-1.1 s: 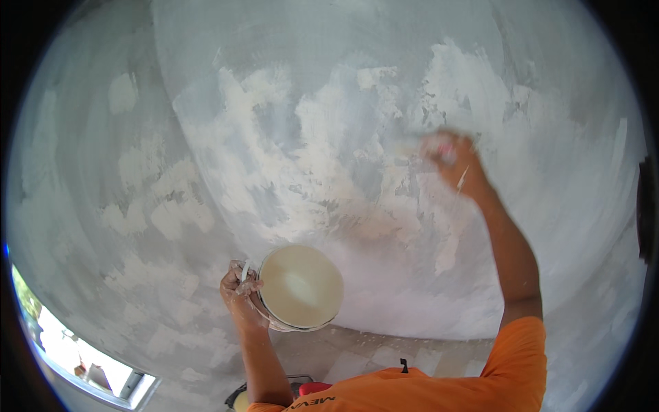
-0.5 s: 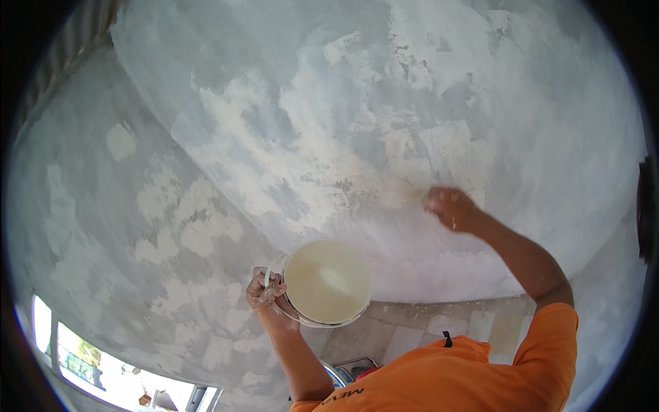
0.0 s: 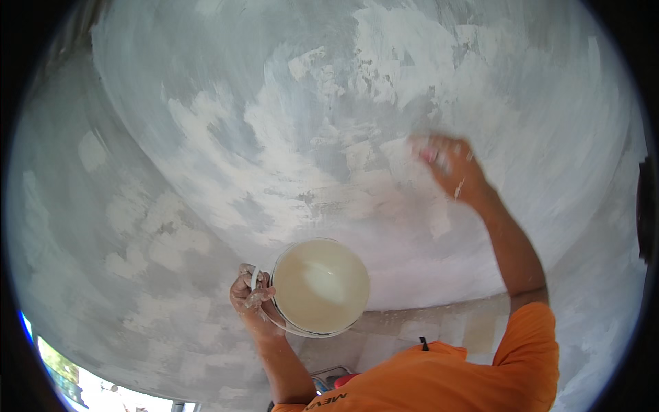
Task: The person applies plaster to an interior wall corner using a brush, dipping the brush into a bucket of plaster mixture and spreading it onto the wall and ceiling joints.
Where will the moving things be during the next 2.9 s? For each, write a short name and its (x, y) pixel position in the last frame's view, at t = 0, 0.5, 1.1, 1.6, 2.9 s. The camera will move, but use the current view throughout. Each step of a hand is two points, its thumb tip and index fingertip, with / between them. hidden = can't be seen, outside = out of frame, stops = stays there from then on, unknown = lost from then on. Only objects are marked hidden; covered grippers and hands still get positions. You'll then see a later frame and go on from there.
small white plaster bucket: (319, 287) (368, 306) (412, 292) (422, 285) (459, 281)
paintbrush with red handle: (420, 153) (448, 295) (447, 289) (447, 284) (514, 249)
left hand: (269, 293)/(258, 295) (336, 297)/(321, 295) (383, 282)/(371, 273) (392, 270)/(377, 262) (435, 261)/(436, 253)
right hand: (424, 153)/(417, 137) (470, 292)/(464, 279) (427, 309)/(420, 305) (445, 286)/(441, 280) (519, 265)/(517, 262)

